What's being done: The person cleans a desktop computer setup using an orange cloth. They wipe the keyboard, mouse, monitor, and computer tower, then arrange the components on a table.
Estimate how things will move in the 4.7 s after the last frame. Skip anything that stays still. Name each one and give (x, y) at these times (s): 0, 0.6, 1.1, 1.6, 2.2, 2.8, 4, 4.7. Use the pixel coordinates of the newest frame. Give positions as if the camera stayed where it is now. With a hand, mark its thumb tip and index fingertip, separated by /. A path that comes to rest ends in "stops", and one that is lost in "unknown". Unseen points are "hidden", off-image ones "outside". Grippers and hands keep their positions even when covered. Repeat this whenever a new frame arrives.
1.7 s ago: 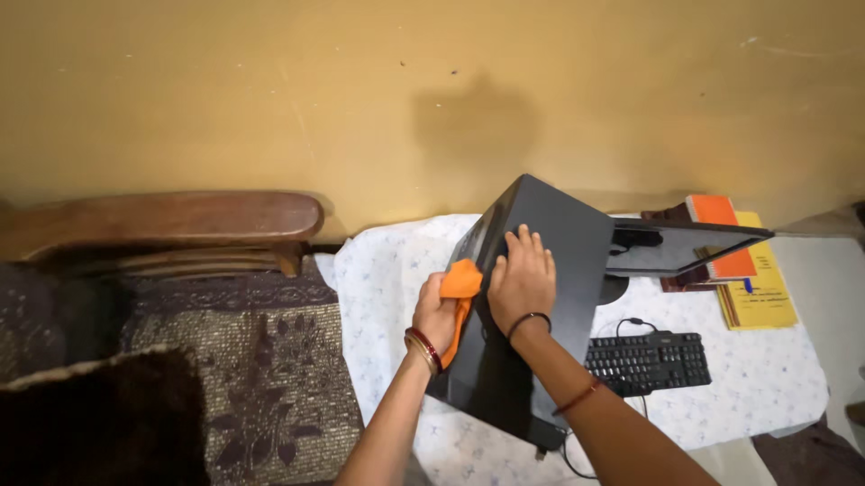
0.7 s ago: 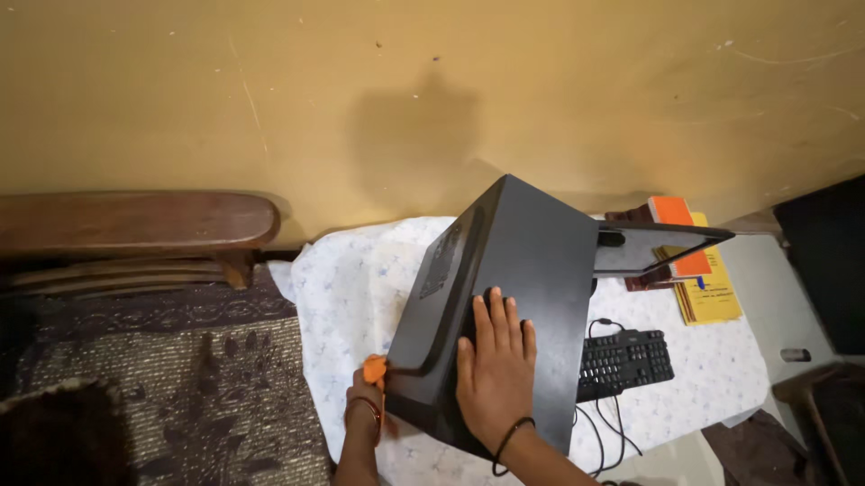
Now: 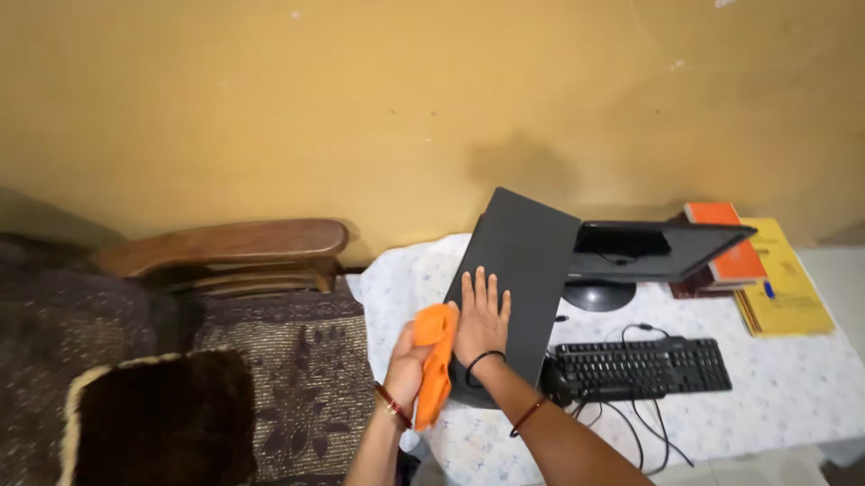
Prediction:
orange cloth: (435, 354) (426, 395) (485, 384) (429, 361) (458, 375) (465, 387) (509, 416) (623, 333)
left hand: (431, 342)/(435, 321) (400, 397)/(382, 394) (487, 387)/(463, 388) (421, 362)/(403, 353) (442, 376)/(424, 368) (453, 388)/(438, 382) (475, 428)/(451, 401) (602, 352)/(589, 332)
right hand: (452, 306)/(468, 273) (466, 340)/(449, 305) (463, 336)/(446, 301) (460, 346)/(439, 323) (450, 337)/(428, 315) (442, 335)/(421, 314) (455, 325)/(432, 311) (609, 311)/(586, 293)

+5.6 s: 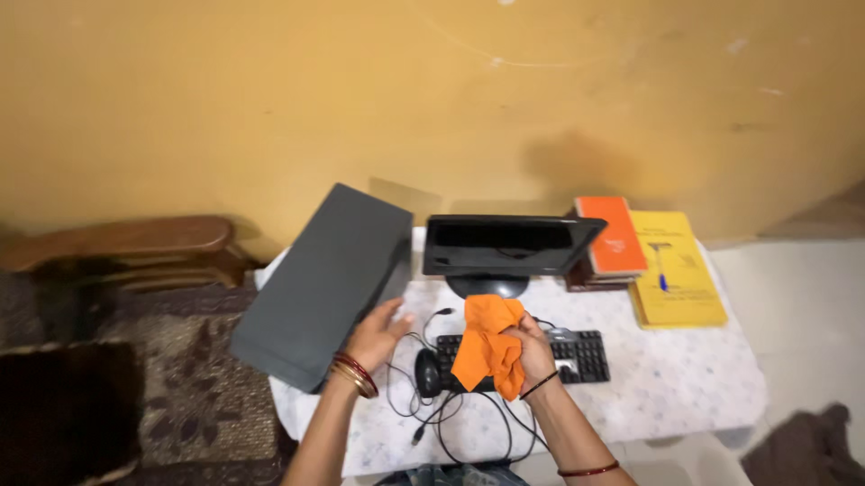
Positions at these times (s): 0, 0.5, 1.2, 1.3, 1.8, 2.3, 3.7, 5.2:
orange cloth: (491, 344) (515, 341) (438, 238) (433, 232) (420, 233) (420, 230) (382, 197) (482, 284)
black computer tower: (328, 286) (328, 286) (370, 288) (367, 291) (361, 297) (358, 302) (361, 293) (365, 271)
left hand: (415, 318)/(403, 298) (452, 303)/(431, 284) (321, 339)/(289, 344) (313, 347)/(294, 352) (300, 364)/(296, 378) (295, 373)/(297, 392) (349, 375)/(357, 389) (434, 333)/(428, 338)
right hand: (504, 327)/(499, 305) (527, 318)/(519, 294) (436, 233)/(442, 214) (431, 227)/(438, 203) (411, 222)/(410, 210) (402, 216)/(406, 216) (363, 187)/(369, 188) (490, 272)/(483, 264)

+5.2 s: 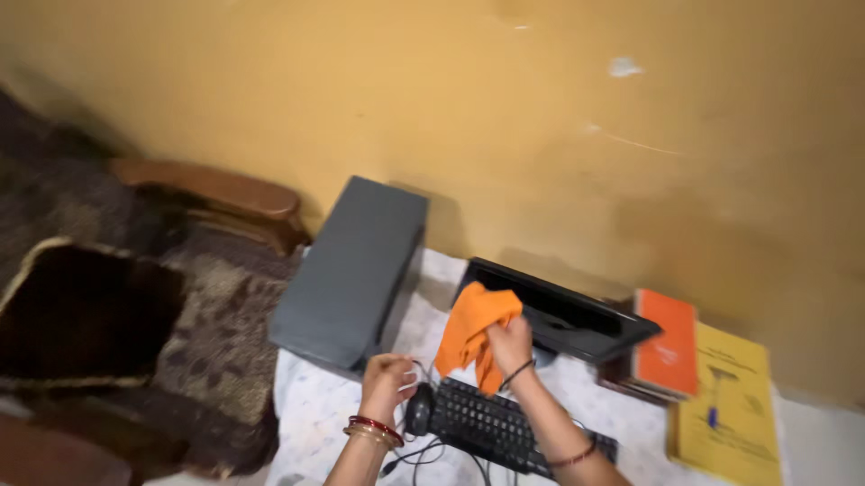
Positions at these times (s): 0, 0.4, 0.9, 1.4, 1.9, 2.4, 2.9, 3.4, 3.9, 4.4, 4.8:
orange cloth: (474, 329) (518, 396) (546, 389) (508, 351) (344, 361) (280, 322) (317, 279) (371, 287) (385, 240) (368, 191) (416, 228)
left hand: (409, 359)/(404, 361) (516, 379)/(503, 362) (541, 376)/(538, 354) (475, 353)/(491, 347) (265, 343)/(265, 325) (238, 344)/(259, 317) (296, 314)/(293, 308) (302, 319)/(288, 320) stops
right hand: (486, 320)/(484, 310) (521, 382)/(513, 371) (590, 406)/(598, 349) (503, 363)/(495, 333) (365, 394)/(337, 365) (294, 357)/(272, 332) (322, 305)/(305, 280) (378, 306)/(359, 280) (386, 270)/(377, 239) (366, 214)/(361, 185) (408, 253)/(421, 221)

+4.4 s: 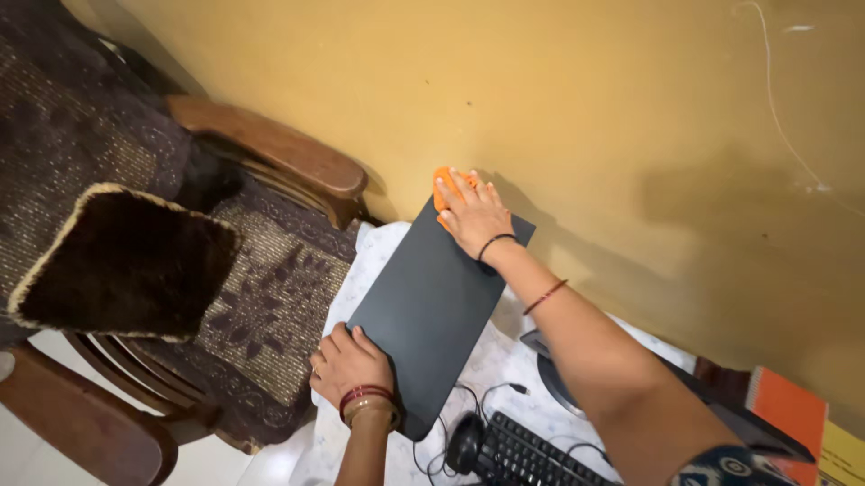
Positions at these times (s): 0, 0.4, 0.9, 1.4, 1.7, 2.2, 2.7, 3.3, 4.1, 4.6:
orange cloth: (449, 189) (499, 240) (516, 359) (500, 320) (535, 236) (473, 370) (494, 292) (451, 376) (469, 347) (465, 416)
left hand: (357, 331)/(342, 329) (355, 328)/(339, 325) (444, 331)/(452, 297) (484, 335)/(501, 300) (486, 333)/(501, 298) (488, 331)/(503, 294) (490, 336)/(506, 299) (486, 335)/(501, 297) (489, 333)/(504, 296) (479, 323)/(492, 288)
right hand: (443, 215)/(441, 181) (485, 267)/(506, 232) (530, 361)/(546, 330) (483, 345)/(500, 317) (531, 247)/(542, 228) (468, 378)/(482, 358) (517, 273)/(508, 266) (454, 377)/(466, 359) (472, 334)/(460, 337) (487, 408)/(477, 390)

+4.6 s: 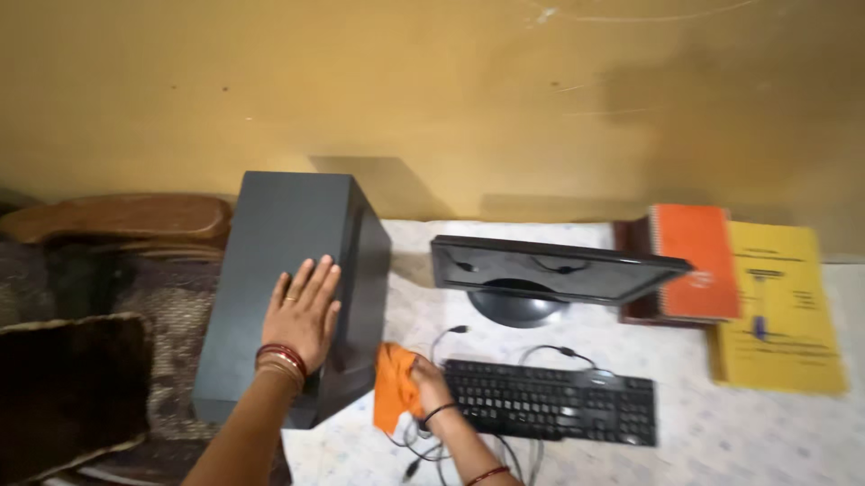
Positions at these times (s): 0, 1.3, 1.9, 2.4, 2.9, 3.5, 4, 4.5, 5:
orange cloth: (395, 385) (576, 287) (598, 276) (610, 268) (577, 268) (423, 276) (430, 264) (468, 315) (561, 383)
black monitor: (554, 273) (507, 257) (529, 248) (532, 253) (527, 264) (515, 289) (506, 323) (486, 362) (485, 468)
black keyboard: (549, 402) (549, 402) (549, 402) (549, 402) (549, 402) (549, 402) (549, 402) (549, 402) (512, 456)
left hand: (333, 303)/(333, 266) (453, 273)/(419, 233) (437, 272)/(428, 220) (438, 251)/(424, 238) (432, 273)/(421, 258) (420, 279)/(410, 263) (423, 262)/(408, 249) (420, 294)/(395, 272) (427, 376)/(400, 351)
right hand: (411, 368)/(399, 356) (568, 296)/(607, 236) (595, 277)/(611, 225) (610, 259)/(623, 226) (577, 271)/(597, 233) (437, 283)/(426, 260) (445, 271)/(432, 251) (478, 324)/(470, 304) (551, 386)/(557, 367)

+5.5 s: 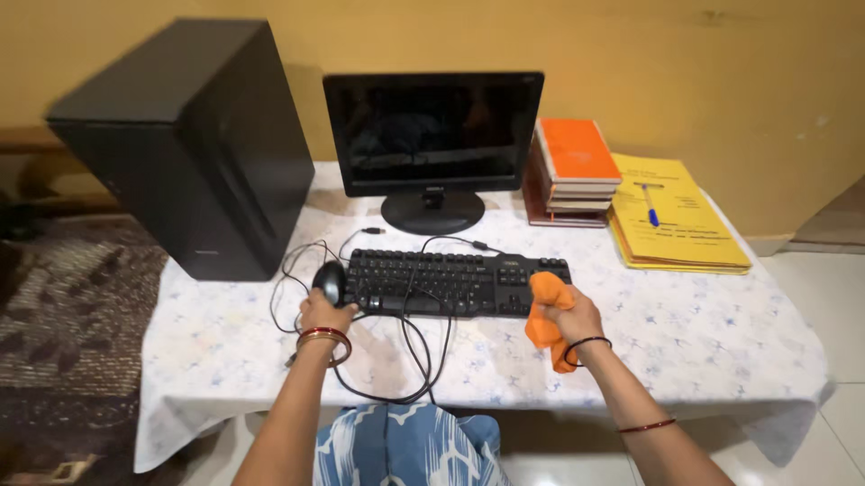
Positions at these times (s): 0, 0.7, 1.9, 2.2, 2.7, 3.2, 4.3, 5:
orange cloth: (547, 313) (477, 337) (393, 296) (348, 292) (394, 266) (372, 304) (402, 299) (460, 317)
black wired mouse: (328, 282) (342, 291) (338, 300) (345, 260) (358, 325) (317, 326) (355, 330) (427, 281)
left hand: (357, 309)/(318, 294) (361, 316)/(325, 303) (328, 283)/(351, 277) (323, 286)/(342, 257) (356, 313)/(352, 285) (310, 283)/(341, 283) (333, 296)/(359, 291) (428, 287)/(399, 246)
right hand: (539, 310)/(544, 299) (471, 337)/(477, 309) (397, 287)/(407, 248) (339, 324)/(339, 271) (395, 247)/(391, 225) (384, 280)/(380, 244) (397, 264)/(387, 273) (441, 271)/(437, 247)

